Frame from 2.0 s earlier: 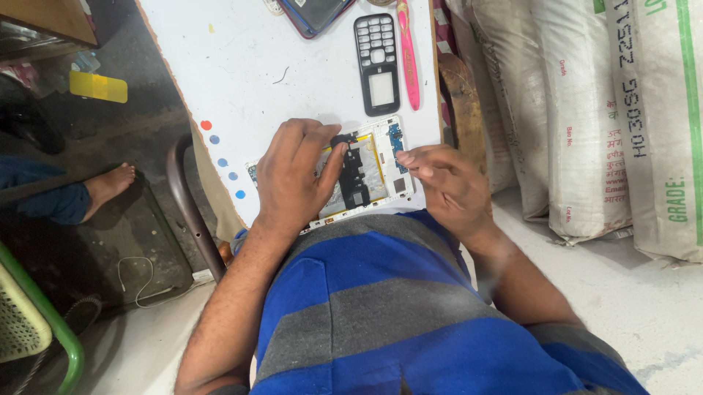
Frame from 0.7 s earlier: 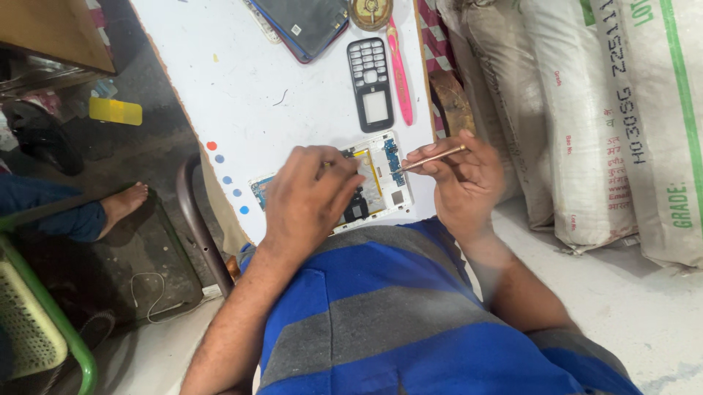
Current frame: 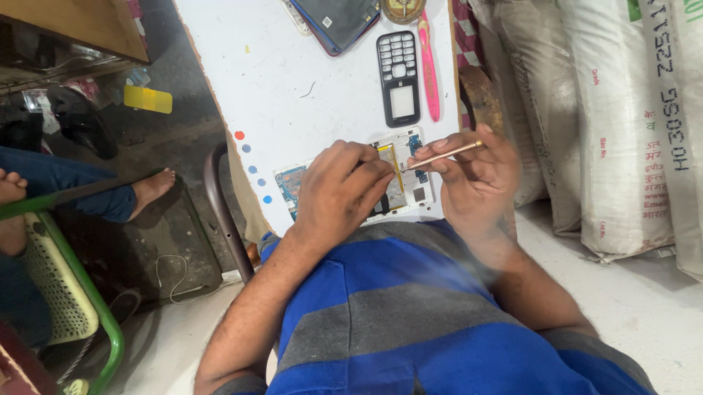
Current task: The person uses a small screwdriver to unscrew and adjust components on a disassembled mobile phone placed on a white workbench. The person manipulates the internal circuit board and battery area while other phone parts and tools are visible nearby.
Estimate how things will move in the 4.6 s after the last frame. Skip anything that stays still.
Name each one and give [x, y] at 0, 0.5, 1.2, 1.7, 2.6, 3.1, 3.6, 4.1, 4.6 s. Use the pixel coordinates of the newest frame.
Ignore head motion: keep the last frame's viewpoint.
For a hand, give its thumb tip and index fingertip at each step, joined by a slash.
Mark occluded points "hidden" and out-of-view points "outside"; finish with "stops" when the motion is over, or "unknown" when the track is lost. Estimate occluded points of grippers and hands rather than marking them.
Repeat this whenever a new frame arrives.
small copper-coloured screwdriver: [443, 156] [442, 154] [478, 159] [482, 166] [437, 179] [437, 179] [461, 180] stops
left hand: [389, 180]/[386, 171] [393, 181]/[387, 171] [322, 145]/[321, 136] [315, 151]/[309, 134] [335, 185]/[330, 180] [336, 186]/[330, 177] [356, 182]/[349, 179] stops
right hand: [438, 162]/[477, 128] [437, 162]/[471, 129] [474, 161]/[516, 135] [476, 171]/[512, 144] [437, 182]/[452, 165] [434, 178]/[454, 167] [454, 183]/[454, 172] [451, 190]/[476, 168] [457, 190]/[465, 171]

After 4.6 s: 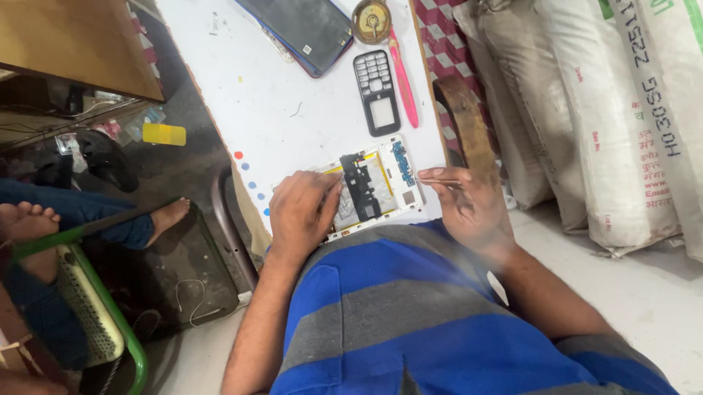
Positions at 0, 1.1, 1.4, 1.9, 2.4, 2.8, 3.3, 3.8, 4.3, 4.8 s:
small copper-coloured screwdriver: [438, 180] [425, 178] [441, 169] [423, 171] [413, 172] [430, 152] [443, 146] [471, 140] [428, 164] [459, 151]
left hand: [339, 186]/[336, 178] [334, 183]/[330, 174] [338, 190]/[332, 182] [377, 192]/[365, 174] [367, 191]/[361, 185] [312, 169]/[310, 161] [312, 158]/[306, 146] [301, 180]/[291, 167] [325, 196]/[313, 173] [322, 193]/[312, 173]
right hand: [437, 185]/[443, 166] [424, 180]/[423, 177] [440, 172]/[456, 152] [422, 178]/[453, 143] [411, 176]/[444, 143] [423, 162]/[460, 126] [435, 153]/[476, 120] [465, 147]/[510, 117] [425, 172]/[453, 133] [453, 157]/[494, 123]

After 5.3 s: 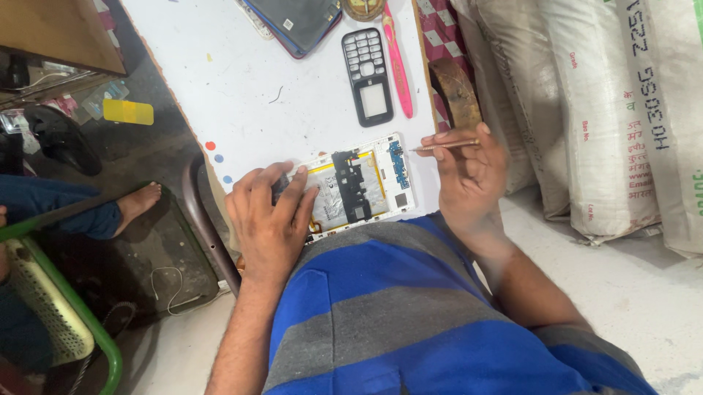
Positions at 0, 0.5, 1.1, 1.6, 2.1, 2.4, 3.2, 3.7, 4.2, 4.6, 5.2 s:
small copper-coloured screwdriver: [445, 145] [433, 138] [426, 142] [430, 142] [434, 140] [436, 138] [440, 135] [434, 143] [426, 146] [421, 147] [400, 154]
left hand: [314, 192]/[302, 172] [313, 191]/[301, 172] [313, 196]/[301, 175] [355, 240]/[335, 167] [360, 238]/[349, 158] [361, 229]/[348, 154] [359, 225]/[341, 145] [358, 227]/[338, 146] [358, 225]/[336, 146] [359, 228]/[337, 149] [355, 229]/[330, 148]
right hand: [438, 152]/[479, 120] [428, 148]/[462, 115] [424, 152]/[454, 119] [427, 150]/[459, 118] [429, 148]/[464, 115] [431, 146]/[468, 113] [432, 143]/[474, 110] [427, 153]/[466, 117] [420, 154]/[449, 128] [415, 154]/[442, 132] [393, 162]/[404, 153]

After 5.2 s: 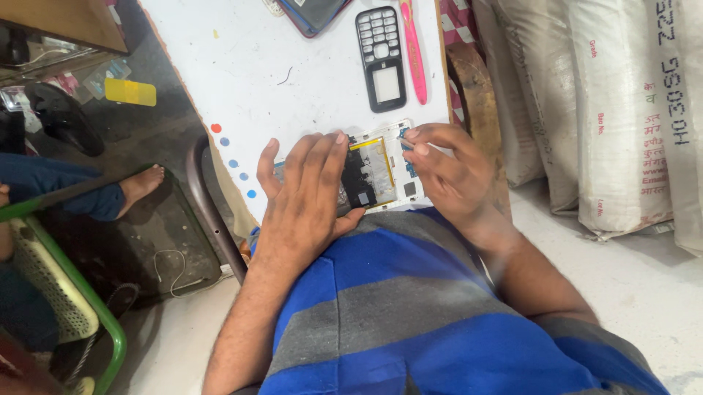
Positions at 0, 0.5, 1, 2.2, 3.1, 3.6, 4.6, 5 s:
small copper-coloured screwdriver: [411, 144] [405, 142] [418, 131] [412, 135] [433, 127] [437, 143] [423, 154] [439, 150]
right hand: [403, 152]/[416, 143] [409, 150]/[409, 142] [408, 141]/[405, 135] [404, 152]/[407, 134] [434, 131]/[451, 103] [437, 150]/[457, 123] [426, 159]/[440, 139] [441, 156]/[462, 128]

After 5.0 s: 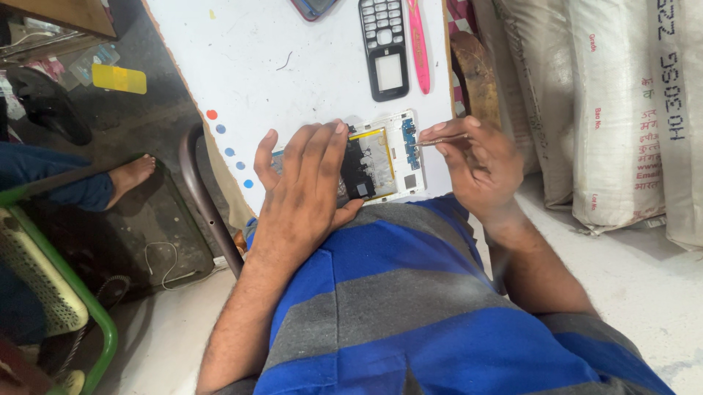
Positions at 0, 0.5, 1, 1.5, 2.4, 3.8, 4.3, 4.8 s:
small copper-coloured screwdriver: [442, 139] [449, 134] [453, 129] [455, 128] [440, 127] [411, 147] stops
left hand: [362, 211]/[338, 127] [367, 214]/[344, 127] [365, 212]/[347, 124] [352, 185]/[323, 131] [340, 148]/[338, 135] [371, 180]/[367, 161] [370, 177]/[368, 166] [369, 170]/[366, 161]
right hand: [442, 146]/[467, 117] [447, 140]/[479, 105] [449, 136]/[482, 97] [452, 134]/[488, 97] [439, 132]/[478, 87] [411, 159]/[446, 110] [408, 164]/[440, 114] [413, 159]/[446, 120]

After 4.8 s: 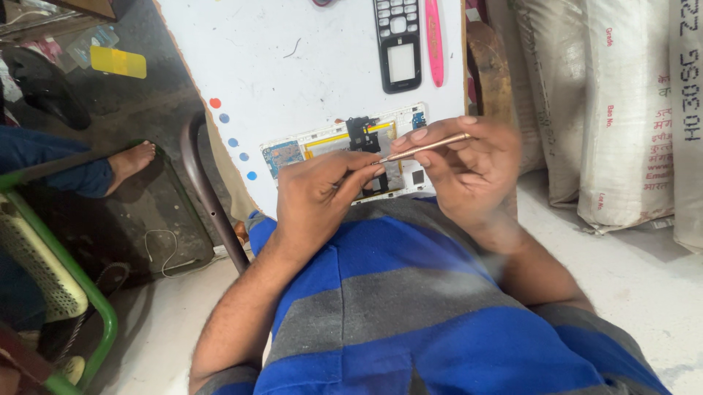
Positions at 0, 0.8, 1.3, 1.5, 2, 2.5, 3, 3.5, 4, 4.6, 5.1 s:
small copper-coloured screwdriver: [423, 148] [444, 148] [441, 139] [448, 135] [484, 129] [467, 135] [463, 130] [469, 129] [469, 129] [461, 131] [459, 127]
left hand: [378, 167]/[374, 158] [399, 175]/[379, 167] [406, 184]/[386, 152] [369, 192]/[344, 150] [299, 231]/[237, 160] [308, 226]/[221, 154] [314, 221]/[221, 150] [313, 217]/[231, 147] [314, 212]/[224, 144] stops
right hand: [423, 157]/[461, 117] [444, 153]/[490, 116] [444, 144]/[485, 102] [453, 144]/[493, 102] [484, 130]/[516, 98] [468, 138]/[493, 102] [463, 133]/[488, 91] [470, 132]/[496, 91] [467, 132]/[496, 93] [463, 132]/[488, 92] [460, 127]/[486, 88]

